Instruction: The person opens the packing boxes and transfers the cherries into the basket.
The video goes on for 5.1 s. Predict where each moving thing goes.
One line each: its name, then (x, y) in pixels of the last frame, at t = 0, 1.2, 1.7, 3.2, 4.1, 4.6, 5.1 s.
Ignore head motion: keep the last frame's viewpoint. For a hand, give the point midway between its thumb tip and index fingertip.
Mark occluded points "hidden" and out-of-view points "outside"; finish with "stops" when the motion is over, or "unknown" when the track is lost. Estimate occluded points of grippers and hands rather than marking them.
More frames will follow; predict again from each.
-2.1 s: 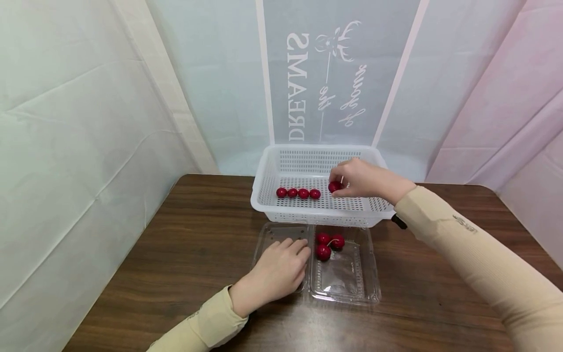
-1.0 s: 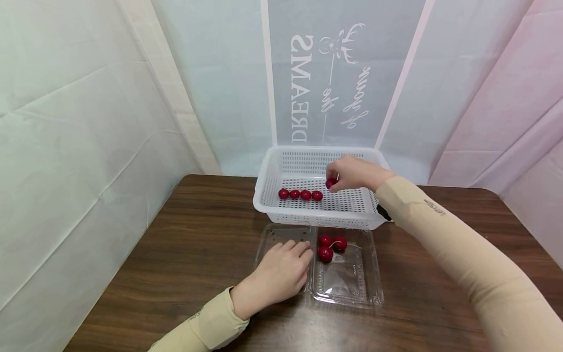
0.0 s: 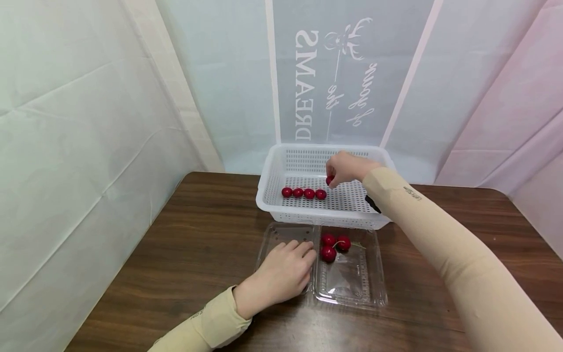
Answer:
red cherry: (330, 180) (330, 188) (331, 192) (333, 195) stops
right hand: (336, 184) (337, 192) (337, 195) (335, 192) (339, 181) (344, 183) (345, 192)

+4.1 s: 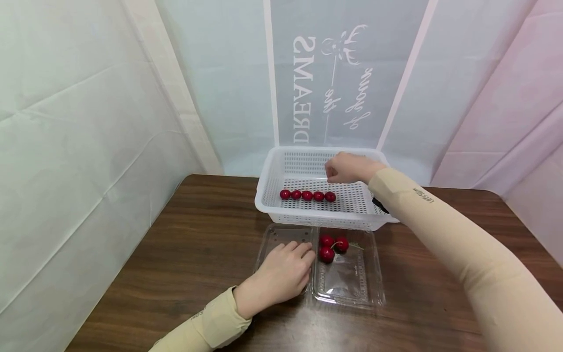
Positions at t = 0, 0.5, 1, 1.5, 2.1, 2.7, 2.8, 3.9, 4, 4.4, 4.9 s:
right hand: (336, 182) (341, 185) (342, 194) (348, 203) (347, 220) (345, 236) (344, 239) (339, 255) (339, 255) (337, 259) (338, 267)

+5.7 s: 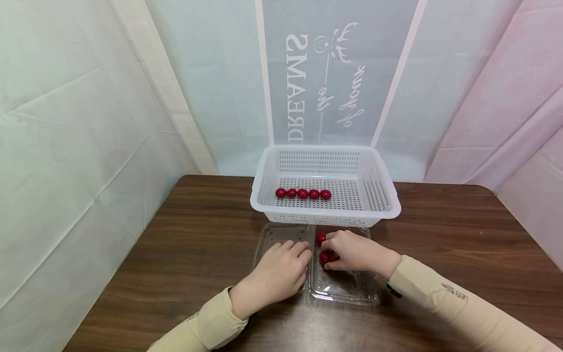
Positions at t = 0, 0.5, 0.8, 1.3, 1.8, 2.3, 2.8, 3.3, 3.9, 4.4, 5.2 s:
red cherry: (326, 257) (329, 258) (330, 256) (334, 251) (338, 248) (340, 238) (341, 228) (342, 210) (339, 198) (338, 190) (335, 180)
right hand: (331, 264) (333, 261) (334, 261) (337, 257) (340, 253) (342, 245) (344, 234) (345, 216) (343, 203) (342, 195) (338, 184)

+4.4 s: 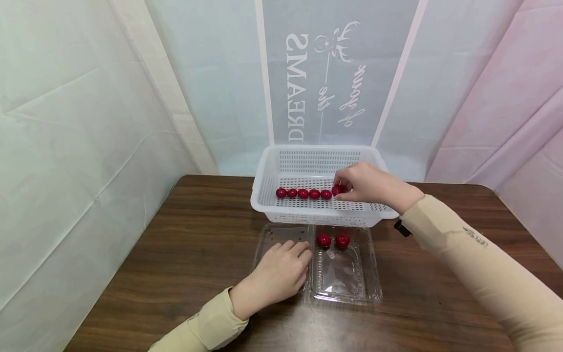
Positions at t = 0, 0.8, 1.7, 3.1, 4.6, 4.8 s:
red cherry: (339, 190) (335, 180) (330, 180) (333, 184) (335, 193) (335, 193)
right hand: (343, 194) (339, 184) (336, 183) (340, 187) (343, 196) (342, 196)

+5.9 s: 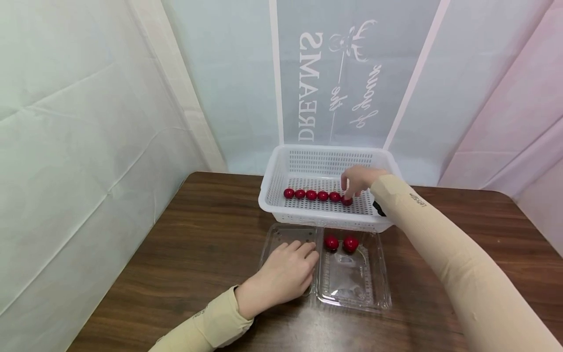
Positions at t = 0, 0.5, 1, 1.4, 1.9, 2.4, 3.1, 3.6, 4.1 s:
right hand: (351, 196) (353, 189) (358, 186) (362, 190) (358, 196) (353, 206) (357, 226) (357, 239) (358, 243)

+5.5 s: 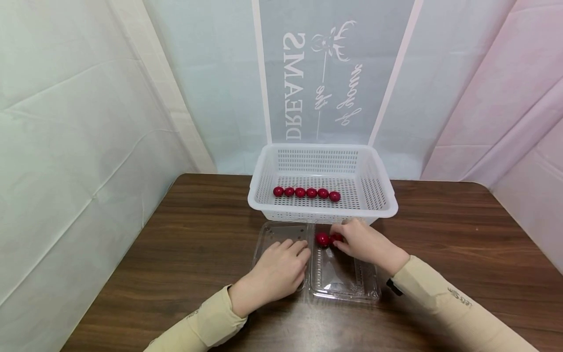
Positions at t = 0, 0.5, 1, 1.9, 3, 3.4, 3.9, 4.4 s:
red cherry: (337, 239) (337, 242) (337, 244) (338, 244) (339, 241) (340, 238) (341, 232) (344, 221)
right hand: (338, 241) (338, 247) (339, 249) (341, 248) (343, 245) (342, 242) (345, 237) (346, 224)

